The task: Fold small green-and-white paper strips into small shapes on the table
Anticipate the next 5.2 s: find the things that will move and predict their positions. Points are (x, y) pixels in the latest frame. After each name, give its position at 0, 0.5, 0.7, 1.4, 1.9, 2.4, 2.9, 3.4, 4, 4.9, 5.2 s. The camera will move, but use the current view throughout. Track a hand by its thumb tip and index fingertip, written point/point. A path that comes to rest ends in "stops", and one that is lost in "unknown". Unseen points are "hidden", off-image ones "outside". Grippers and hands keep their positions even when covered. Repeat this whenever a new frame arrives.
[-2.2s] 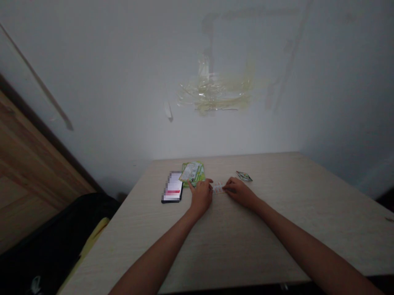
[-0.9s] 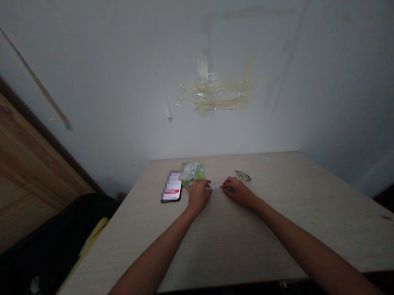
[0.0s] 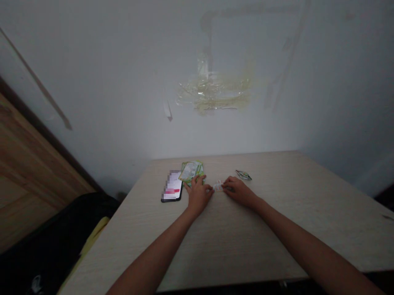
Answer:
right hand: (224, 190)/(221, 189) (224, 190)/(221, 189) (225, 190)/(222, 188) (225, 189)/(222, 188) (225, 189)/(222, 187) (225, 189)/(222, 187) (225, 189)/(222, 187) (225, 189)/(222, 187) (230, 185)/(229, 187) (226, 191)/(227, 187) (226, 191)/(225, 188)

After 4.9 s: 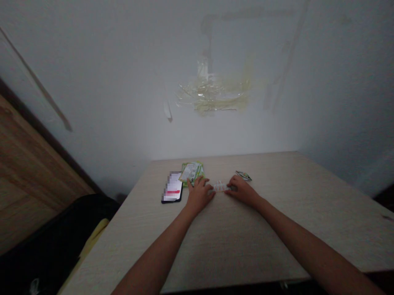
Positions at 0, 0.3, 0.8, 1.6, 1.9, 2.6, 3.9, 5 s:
right hand: (227, 191)/(228, 188) (227, 192)/(226, 189) (225, 192)/(224, 190) (225, 189)/(224, 189) (225, 188)/(223, 187) (225, 186)/(223, 184) (226, 187)/(222, 186) (224, 190)/(220, 189)

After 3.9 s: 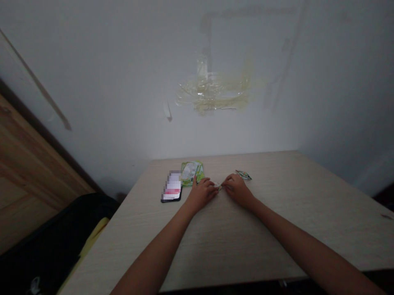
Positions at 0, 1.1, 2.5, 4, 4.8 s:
right hand: (226, 187)/(222, 185) (224, 189)/(220, 188) (223, 186)/(220, 184) (223, 190)/(220, 191) (224, 199)/(221, 201)

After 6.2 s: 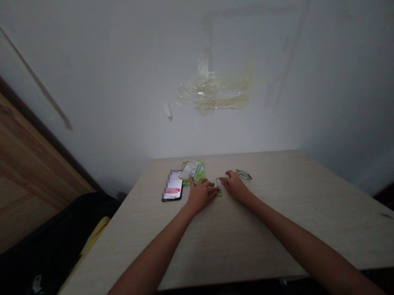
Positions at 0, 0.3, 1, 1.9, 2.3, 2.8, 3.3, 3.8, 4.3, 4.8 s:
right hand: (223, 181)/(219, 179) (223, 182)/(219, 178) (222, 187)/(220, 190) (224, 197)/(223, 202) (224, 199)/(223, 203) (225, 191)/(223, 194) (224, 190)/(222, 192) (221, 183)/(219, 183) (222, 182)/(218, 178) (223, 186)/(220, 185)

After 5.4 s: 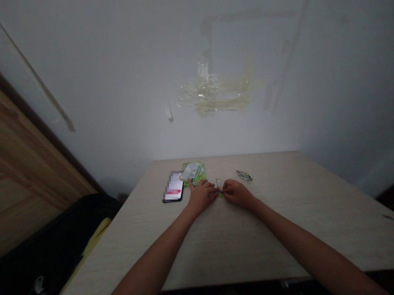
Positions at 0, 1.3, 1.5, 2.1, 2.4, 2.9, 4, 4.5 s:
left hand: (218, 194)/(220, 190) (219, 192)/(220, 190) (218, 193)/(218, 188) (217, 192)/(213, 185) (218, 193)/(215, 183) (220, 190)/(219, 185) stops
right hand: (225, 194)/(222, 197) (226, 188)/(222, 186) (225, 189)/(221, 186) (226, 189)/(221, 185) (224, 188)/(221, 187) (224, 185)/(223, 187) stops

